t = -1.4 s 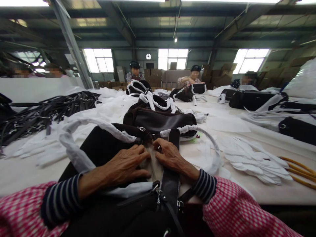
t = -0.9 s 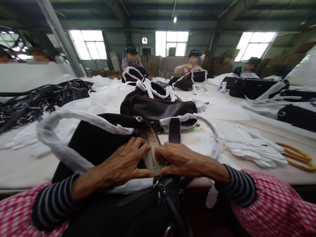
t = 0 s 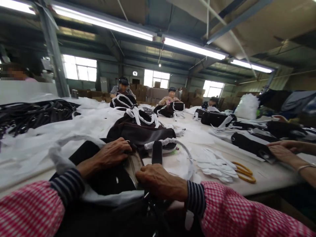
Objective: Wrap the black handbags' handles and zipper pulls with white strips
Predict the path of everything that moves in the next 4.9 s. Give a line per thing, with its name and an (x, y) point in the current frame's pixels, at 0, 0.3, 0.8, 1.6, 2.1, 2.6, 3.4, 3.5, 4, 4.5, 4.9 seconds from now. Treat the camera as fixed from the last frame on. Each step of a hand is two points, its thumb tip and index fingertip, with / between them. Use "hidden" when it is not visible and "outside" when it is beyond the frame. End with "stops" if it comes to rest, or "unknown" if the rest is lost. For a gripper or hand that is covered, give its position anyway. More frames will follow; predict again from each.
small green lighter: hidden hidden hidden hidden (177, 147) (172, 151) (142, 154) (137, 153) stops
left hand: (126, 155)/(131, 154) (131, 162)/(131, 161) (132, 159)/(130, 160) (132, 157)/(129, 160) (128, 159)/(129, 157) (131, 163)/(126, 166) (129, 161)/(127, 163) (129, 161)/(127, 163) (133, 168)/(129, 173) (127, 173)/(133, 173) (127, 171)/(129, 173)
right hand: (145, 185)/(142, 183) (134, 159)/(133, 157) (145, 162)/(142, 161) unknown

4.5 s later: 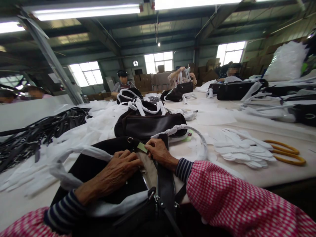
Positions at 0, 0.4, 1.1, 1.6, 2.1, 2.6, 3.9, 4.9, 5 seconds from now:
small green lighter: (143, 147) (143, 148) (145, 159) hidden hidden hidden hidden hidden hidden
left hand: (137, 168)/(143, 168) (137, 166)/(140, 167) (142, 166)/(143, 166) (138, 162)/(139, 166) (138, 163)/(138, 169) (137, 162)/(138, 166) (139, 163)/(136, 163) (135, 153)/(135, 153) unknown
right hand: (146, 147)/(146, 150) (146, 148)/(145, 150) (147, 159)/(149, 160) (143, 161)/(145, 162) (140, 163)/(143, 165) (142, 166)/(142, 166) (147, 171)/(140, 172) (139, 154)/(136, 151) (140, 154)/(136, 151)

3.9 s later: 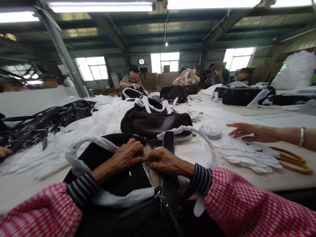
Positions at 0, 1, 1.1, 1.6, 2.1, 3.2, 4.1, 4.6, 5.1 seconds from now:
black handbag with beige lining: (128, 181) (130, 172) (128, 173) (131, 168) (132, 170) (131, 162) (129, 165) stops
black leather handbag with wrapped handles: (156, 121) (156, 121) (156, 121) (156, 121) (156, 121) (146, 116) (149, 119) stops
left hand: (144, 157)/(141, 157) (140, 148)/(140, 148) unknown
right hand: (152, 166)/(145, 166) (144, 149)/(141, 146) (145, 149)/(141, 146) (145, 144)/(142, 142) (162, 115)/(159, 113) (171, 108)/(171, 105) (191, 129)/(189, 129) stops

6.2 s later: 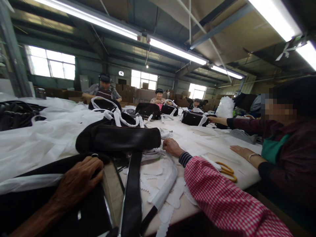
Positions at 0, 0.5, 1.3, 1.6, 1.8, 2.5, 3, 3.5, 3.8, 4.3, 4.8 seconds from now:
black handbag with beige lining: (81, 203) (82, 204) (80, 208) (80, 207) (80, 210) (79, 209) (81, 210) (79, 219) stops
coiled white-wrapped strap: (175, 150) (175, 150) (175, 150) (177, 149) (177, 149) (176, 146) (176, 143) (159, 189) (159, 183) stops
right hand: (165, 148)/(163, 148) (176, 149)/(175, 150) (174, 144)/(173, 145) (172, 143)/(175, 145) (171, 143)/(174, 144) unknown

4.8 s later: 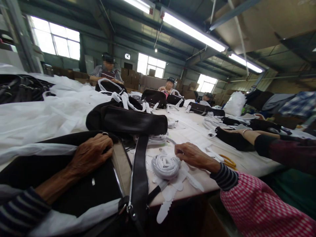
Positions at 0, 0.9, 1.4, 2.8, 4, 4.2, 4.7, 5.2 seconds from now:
coiled white-wrapped strap: (166, 165) (166, 166) (141, 160) (135, 160) (135, 161) (135, 161) (136, 162) (133, 159)
left hand: (112, 147)/(110, 149) (111, 147)/(110, 150) (111, 148)/(111, 151) (113, 150)/(116, 151) (111, 150)/(112, 153) stops
right hand: (181, 154)/(178, 157) (165, 148)/(164, 150) (129, 142)/(128, 144) (118, 144)/(118, 146) (119, 147)/(120, 149) (121, 148)/(123, 149) (123, 149)/(125, 151) (122, 139)/(126, 147)

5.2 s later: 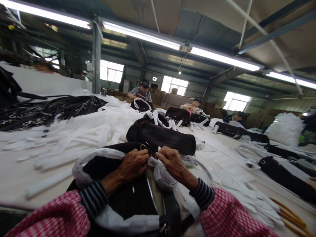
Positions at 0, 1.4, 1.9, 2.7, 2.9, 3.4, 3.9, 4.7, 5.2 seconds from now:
coiled white-wrapped strap: (165, 176) (165, 176) (163, 178) (165, 179) (165, 179) (162, 182) (160, 183) (160, 182) (160, 180)
left hand: (143, 163)/(145, 165) (144, 162)/(145, 165) (145, 162)/(147, 164) (148, 165)/(148, 168) stops
right hand: (156, 154)/(160, 162) (163, 161)/(162, 166) (154, 161)/(152, 164) (158, 163)/(158, 166) (159, 162)/(158, 166) (157, 170)/(163, 176) (153, 173)/(161, 178) (155, 173)/(162, 176) (154, 172)/(157, 179)

